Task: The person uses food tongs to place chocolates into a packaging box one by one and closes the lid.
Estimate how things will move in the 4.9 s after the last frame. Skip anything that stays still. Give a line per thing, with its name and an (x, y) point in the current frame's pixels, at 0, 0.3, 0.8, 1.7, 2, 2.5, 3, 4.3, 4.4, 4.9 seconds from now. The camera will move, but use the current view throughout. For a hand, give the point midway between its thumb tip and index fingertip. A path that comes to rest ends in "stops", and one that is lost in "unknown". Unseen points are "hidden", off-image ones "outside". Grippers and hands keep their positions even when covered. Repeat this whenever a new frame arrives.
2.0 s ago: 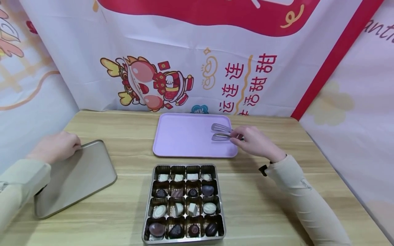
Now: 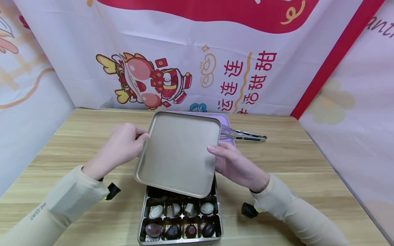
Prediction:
square metal tin lid: (179, 154) (186, 156) (191, 155) (184, 149) (182, 143) (181, 161) (179, 186) (180, 202) stops
left hand: (146, 139) (153, 141) (154, 143) (158, 153) (155, 150) (153, 143) (151, 158) (154, 175) (154, 172) (153, 164)
right hand: (200, 146) (202, 142) (208, 137) (210, 143) (215, 144) (208, 138) (201, 159) (202, 174) (202, 172) (204, 166)

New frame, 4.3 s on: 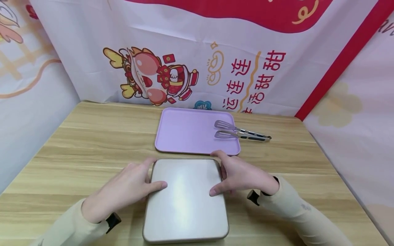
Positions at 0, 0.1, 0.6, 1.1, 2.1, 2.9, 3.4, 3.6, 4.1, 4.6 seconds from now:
left hand: (161, 171) (160, 168) (158, 161) (158, 162) (160, 163) (160, 163) (160, 163) (160, 162) (159, 164) (158, 168)
right hand: (207, 172) (207, 170) (210, 164) (210, 163) (203, 155) (198, 155) (201, 155) (202, 154) stops

